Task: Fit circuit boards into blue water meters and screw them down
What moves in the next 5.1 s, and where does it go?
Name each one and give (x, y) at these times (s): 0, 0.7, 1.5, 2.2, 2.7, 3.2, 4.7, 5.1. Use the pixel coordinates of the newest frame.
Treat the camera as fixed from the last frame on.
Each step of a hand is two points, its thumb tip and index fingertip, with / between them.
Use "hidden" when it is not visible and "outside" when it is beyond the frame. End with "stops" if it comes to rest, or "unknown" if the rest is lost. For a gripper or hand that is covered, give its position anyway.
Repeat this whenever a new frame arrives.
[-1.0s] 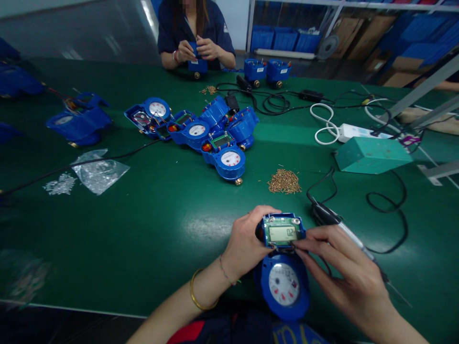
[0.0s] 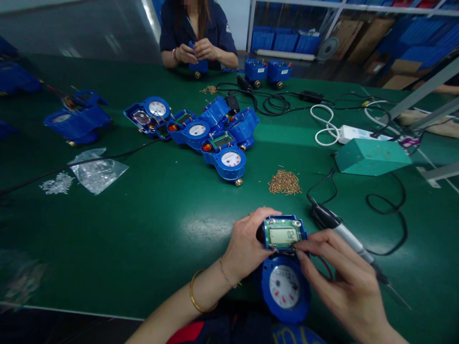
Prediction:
left hand: (289, 246)/(283, 218) (289, 245)/(282, 218) (293, 256)/(286, 215) (293, 255)/(285, 214) (292, 255)/(284, 214) (293, 253)/(284, 213) (293, 252)/(288, 218) (292, 249)/(284, 215)
right hand: (302, 251)/(297, 250) (296, 253)/(291, 251) (301, 248)/(297, 243) (312, 248)/(305, 247) (310, 251)/(303, 248) (300, 246)/(300, 246) (314, 238)/(316, 254) (307, 240)/(306, 249)

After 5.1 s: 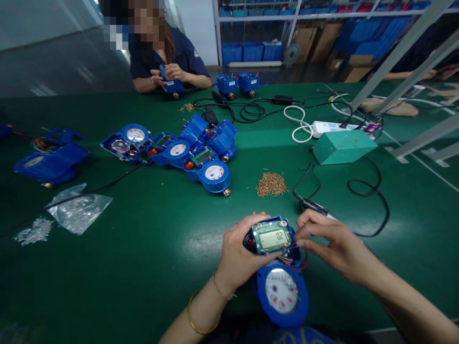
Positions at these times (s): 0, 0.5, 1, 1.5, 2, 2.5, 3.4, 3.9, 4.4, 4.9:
green circuit board with LCD: (273, 237) (270, 231) (269, 237) (269, 236) (266, 227) (274, 246) (279, 252) (289, 251) (281, 255) (282, 253)
left hand: (283, 252)/(270, 220) (288, 250)/(269, 217) (288, 257)/(270, 218) (287, 252)/(270, 219) (281, 243)/(265, 214) (285, 263)/(272, 225) (287, 272)/(279, 232) (306, 278)/(290, 233) (287, 272)/(286, 234) (286, 272)/(289, 232)
right hand: (294, 241)/(297, 249) (288, 241)/(282, 238) (286, 237)/(283, 245) (286, 232)/(281, 241) (284, 232)/(286, 240) (286, 230)/(283, 239) (293, 236)/(286, 241) (299, 247)/(288, 239) (295, 239)/(286, 241) (303, 247)/(286, 241)

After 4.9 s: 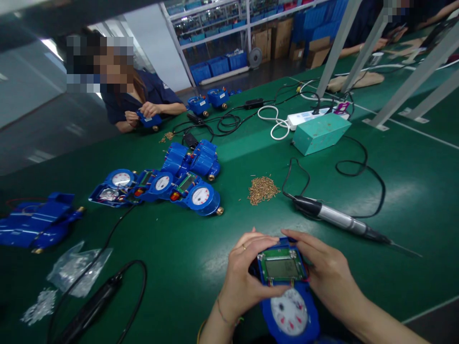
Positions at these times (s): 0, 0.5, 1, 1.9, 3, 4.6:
left hand: (292, 287)/(281, 245) (290, 280)/(277, 242) (288, 279)/(278, 242) (291, 278)/(279, 244) (291, 278)/(276, 244) (301, 287)/(283, 248)
right hand: (303, 253)/(285, 251) (311, 265)/(300, 250) (306, 262)/(302, 267) (303, 262)/(297, 261) (310, 266)/(303, 273) (315, 282)/(298, 272)

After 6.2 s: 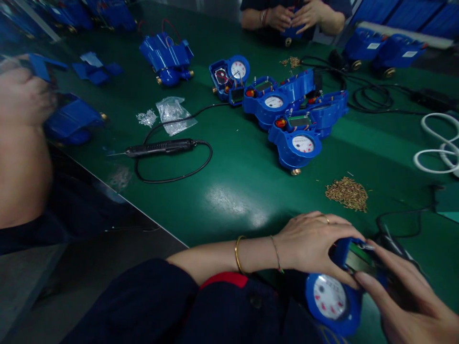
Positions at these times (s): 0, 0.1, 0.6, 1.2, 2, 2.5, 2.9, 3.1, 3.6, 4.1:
blue water meter: (339, 285) (338, 285) (338, 279) (338, 276) (338, 276) (337, 274) (341, 274) (344, 272) (338, 266) (338, 265)
green circuit board with LCD: (361, 262) (360, 262) (362, 263) (357, 259) (357, 260) (352, 255) (355, 255) (357, 254) (351, 253) (351, 253)
left hand: (357, 283)/(365, 243) (352, 281)/(365, 243) (338, 251)/(350, 239) (332, 247)/(338, 245) (347, 273)/(363, 241) (349, 272)/(363, 240) (355, 277)/(369, 243) (352, 275)/(365, 241) (342, 273)/(357, 238) (343, 273)/(357, 239)
right hand: (355, 272)/(369, 243) (356, 273)/(368, 246) (354, 271)/(367, 241) (353, 276)/(363, 241) (348, 277)/(372, 239) (357, 271)/(369, 245) (363, 275)/(371, 243) (405, 251)/(402, 230) (357, 189)/(353, 188) (334, 174)/(338, 171)

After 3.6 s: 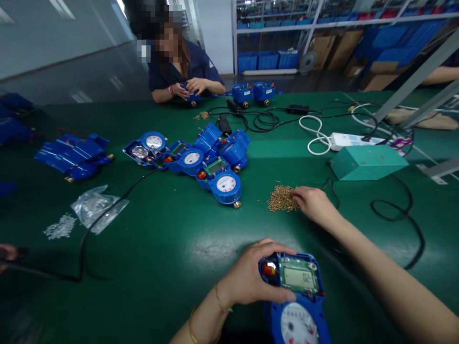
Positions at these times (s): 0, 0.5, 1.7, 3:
left hand: (300, 307)/(297, 256) (300, 307)/(298, 257) (296, 301)/(294, 252) (300, 302)/(288, 244)
right hand: (291, 195)/(289, 195) (273, 188)/(275, 184) (290, 236)/(292, 234) (273, 258)/(290, 267)

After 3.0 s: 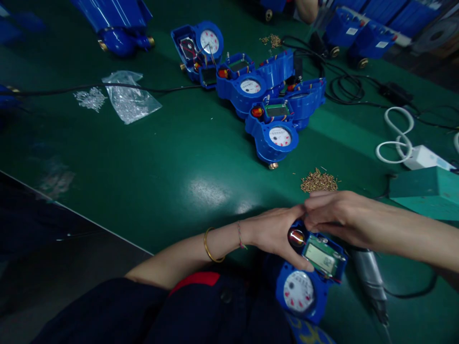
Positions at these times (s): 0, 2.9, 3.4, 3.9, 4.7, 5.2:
silver and black electric screwdriver: (369, 272) hidden hidden (438, 184) (404, 189) (417, 204)
left hand: (312, 271)/(317, 222) (313, 276)/(323, 238) (316, 276)/(322, 238) (315, 281)/(321, 236) (290, 202)/(285, 185) (282, 192)/(287, 189)

